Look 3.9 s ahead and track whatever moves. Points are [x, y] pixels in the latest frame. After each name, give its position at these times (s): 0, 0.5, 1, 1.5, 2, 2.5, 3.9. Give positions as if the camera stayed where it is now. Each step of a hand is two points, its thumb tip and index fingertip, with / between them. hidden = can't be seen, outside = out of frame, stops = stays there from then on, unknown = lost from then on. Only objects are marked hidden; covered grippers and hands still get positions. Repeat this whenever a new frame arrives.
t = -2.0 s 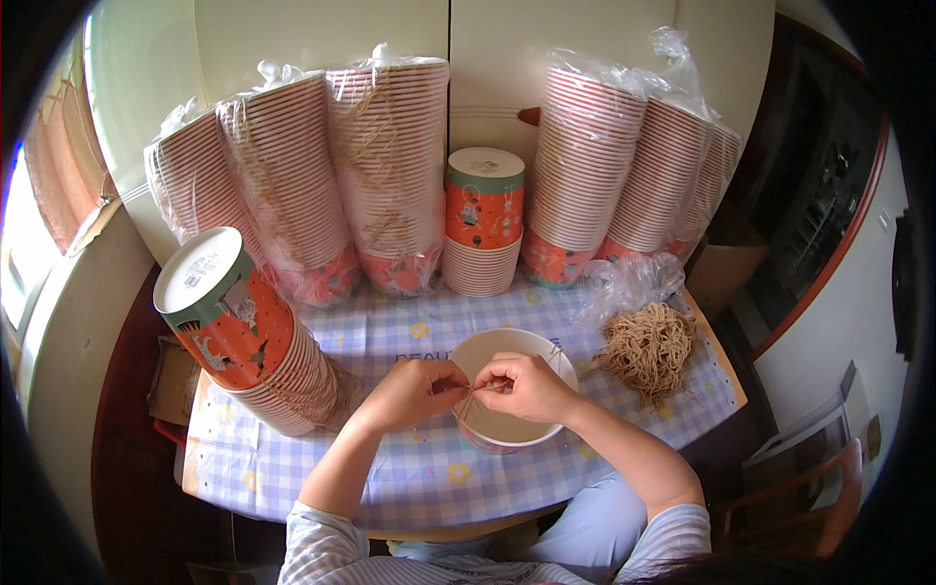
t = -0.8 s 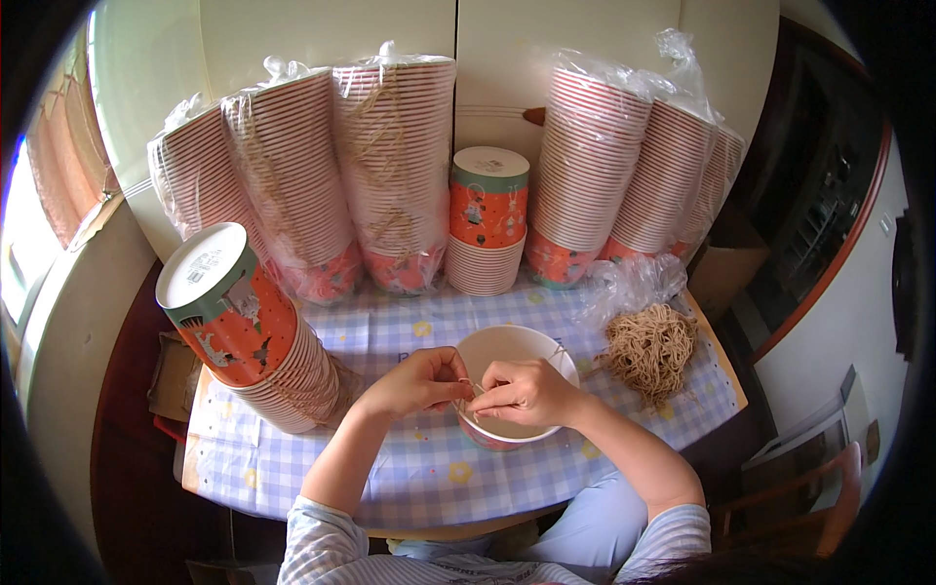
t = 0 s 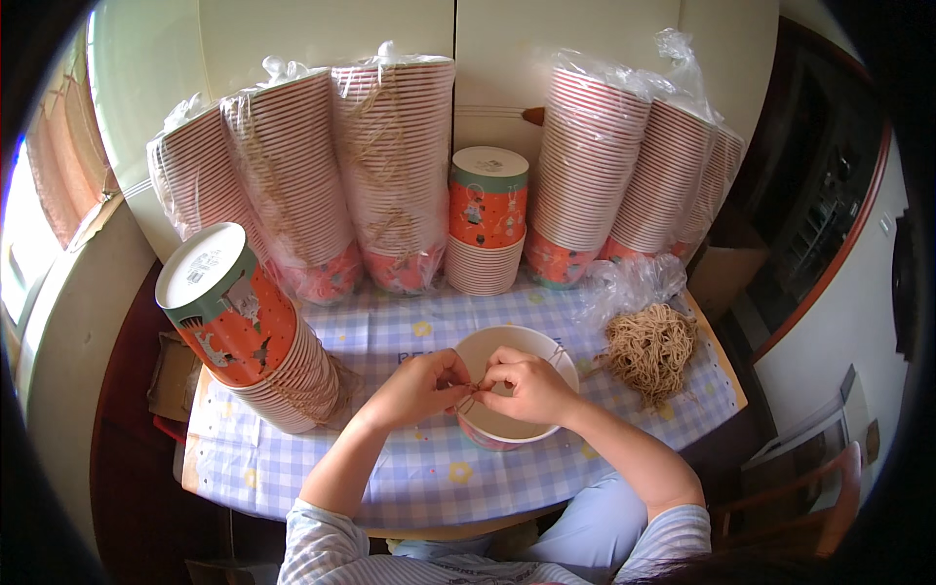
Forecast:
left hand: [466, 390]/[464, 385] [469, 393]/[463, 385] [472, 393]/[466, 383] [465, 376]/[466, 372] [464, 372]/[469, 365] [467, 372]/[472, 370] [465, 396]/[464, 384]
right hand: [479, 397]/[486, 392] [483, 391]/[488, 388] [479, 384]/[486, 374] [477, 382]/[482, 374] [479, 379]/[484, 372] [479, 381]/[482, 372] [487, 368]/[486, 366]

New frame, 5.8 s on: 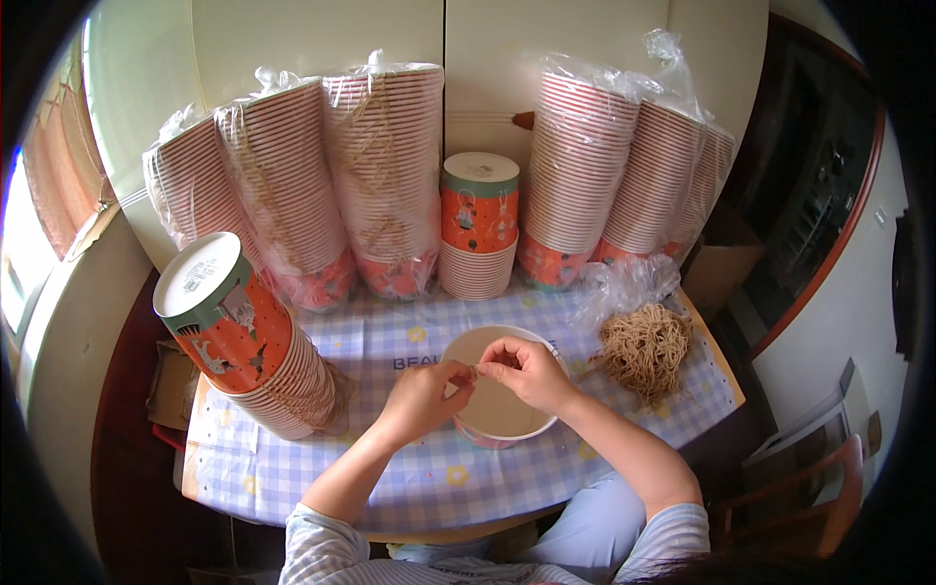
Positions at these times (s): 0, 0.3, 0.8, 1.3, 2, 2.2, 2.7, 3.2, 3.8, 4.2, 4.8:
left hand: [470, 391]/[468, 379] [466, 388]/[466, 378] [453, 391]/[455, 373] [457, 383]/[452, 379] [452, 380]/[451, 377] [454, 380]/[452, 376] [454, 380]/[450, 374] [453, 388]/[451, 384] [456, 384]/[455, 380] [457, 378]/[456, 373] [447, 373]/[447, 368]
right hand: [482, 368]/[482, 365] [480, 371]/[479, 367] [478, 376]/[477, 371] [477, 376]/[476, 373] [474, 382]/[471, 376] [474, 382]/[470, 376] [469, 388]/[466, 379] [475, 382]/[474, 377] stops

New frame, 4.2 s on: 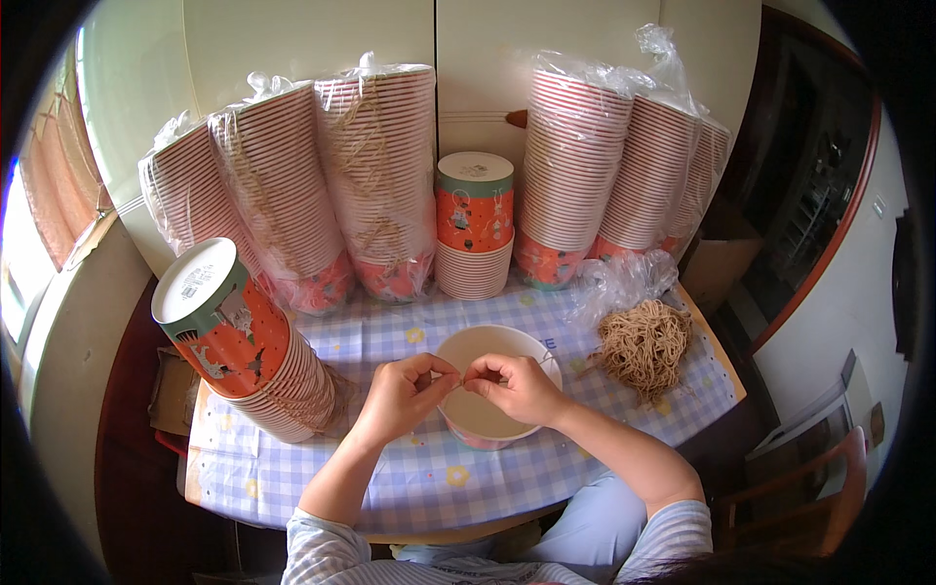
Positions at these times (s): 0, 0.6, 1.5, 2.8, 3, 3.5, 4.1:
orange paper bucket with green band: [497, 388] [496, 388] [497, 389] [494, 390] [494, 390] [491, 389] [480, 343]
twine handle string: [461, 382] [458, 382] [463, 386] [471, 375] [476, 362] [442, 432] [471, 390]
left hand: [454, 378]/[453, 373] [444, 373]/[444, 368] [447, 377]/[446, 368] [452, 386]/[450, 378] [446, 385]/[440, 378] [432, 443]/[425, 441] [465, 424]/[463, 418]
right hand: [470, 383]/[467, 378] [471, 383]/[470, 381] [475, 394]/[475, 392] [487, 364]/[493, 342] [501, 346]/[505, 329] [470, 464]/[472, 449] [498, 409]/[498, 407]

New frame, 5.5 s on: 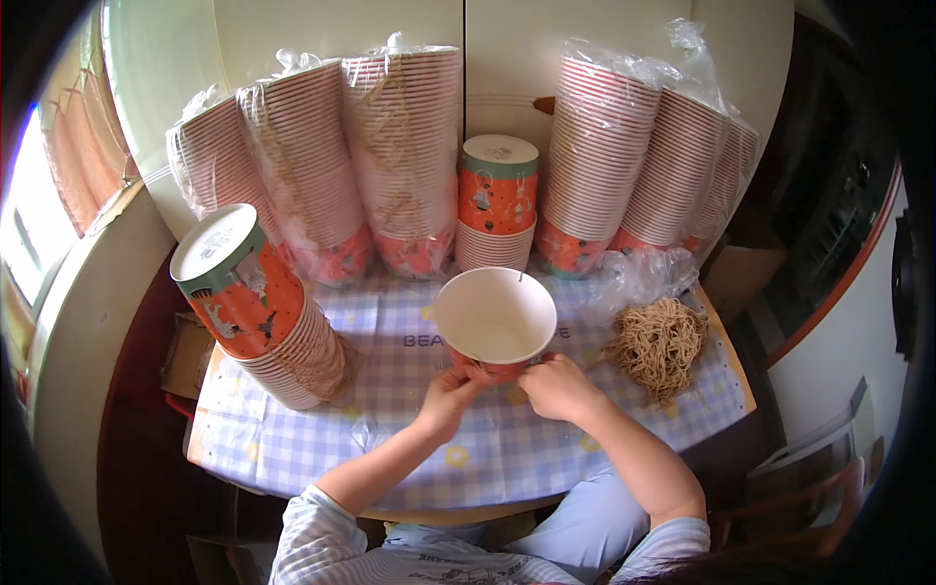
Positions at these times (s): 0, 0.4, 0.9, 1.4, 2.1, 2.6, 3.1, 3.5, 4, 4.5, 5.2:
orange paper bucket with green band: [496, 325] [503, 323] [502, 326] [502, 325] [510, 332] [509, 333] [506, 333] [455, 357] [286, 267] [211, 226] [227, 263]
twine handle string: [500, 376] [501, 388] [496, 395] [493, 388] [485, 394] [482, 393] [475, 400] [457, 369] hidden hidden hidden
left hand: [483, 377]/[482, 379] [496, 382]/[498, 382] [492, 391]/[500, 391] [486, 389]/[487, 391] [479, 372]/[482, 375] [478, 368]/[480, 375] [434, 353]/[449, 334] [399, 348]/[400, 331] [193, 215]/[207, 213] [185, 311]/[152, 200] [199, 297]/[187, 230]
right hand: [533, 393]/[529, 392] [510, 414]/[523, 411] [503, 419]/[515, 415] [501, 410]/[510, 410] [511, 428]/[505, 430] [505, 430]/[503, 431] [487, 429]/[499, 423] [493, 438]/[495, 415] [368, 254]/[401, 226] [246, 135]/[273, 142] [237, 265]/[260, 207]

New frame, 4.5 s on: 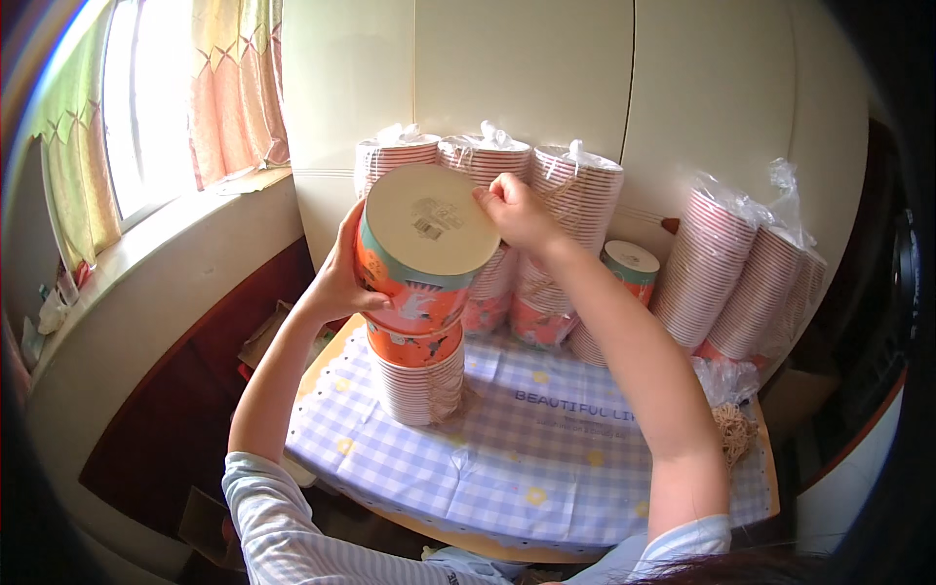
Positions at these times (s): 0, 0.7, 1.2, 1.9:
orange paper bucket with green band: [424, 249] [410, 281] [411, 294] [413, 297]
left hand: [390, 306]/[367, 203] [380, 299]/[368, 238] unknown
right hand: [471, 189]/[486, 203] [430, 287]/[449, 247] [431, 313]/[451, 260] [454, 346]/[476, 308]

